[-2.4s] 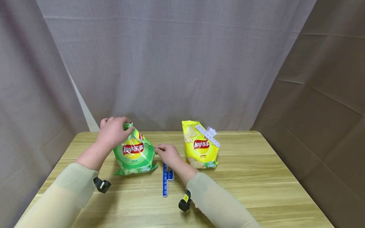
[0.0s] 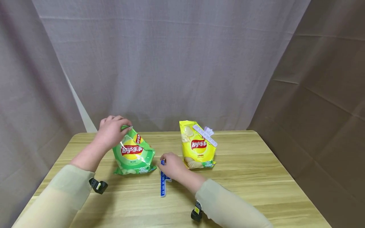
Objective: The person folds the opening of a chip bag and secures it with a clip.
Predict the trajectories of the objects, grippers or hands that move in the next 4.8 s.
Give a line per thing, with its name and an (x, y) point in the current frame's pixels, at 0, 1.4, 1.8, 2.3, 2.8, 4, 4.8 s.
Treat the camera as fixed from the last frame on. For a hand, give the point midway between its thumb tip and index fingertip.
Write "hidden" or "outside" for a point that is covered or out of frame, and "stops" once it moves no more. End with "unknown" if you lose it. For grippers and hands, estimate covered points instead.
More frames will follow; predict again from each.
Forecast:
blue bag clip: (164, 178) (164, 178) (166, 176) (165, 177) (165, 176) (160, 159) (157, 152)
right hand: (166, 162) (175, 173) (174, 167) (172, 172) (172, 171) (170, 154) (167, 148)

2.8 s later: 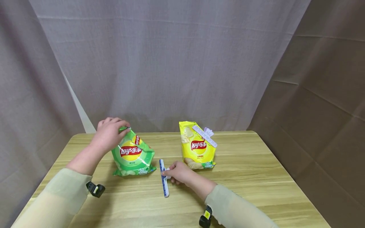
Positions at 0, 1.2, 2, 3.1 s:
blue bag clip: (164, 177) (159, 160) (156, 153) (151, 149)
right hand: (172, 172) (169, 155) (166, 149) (162, 145)

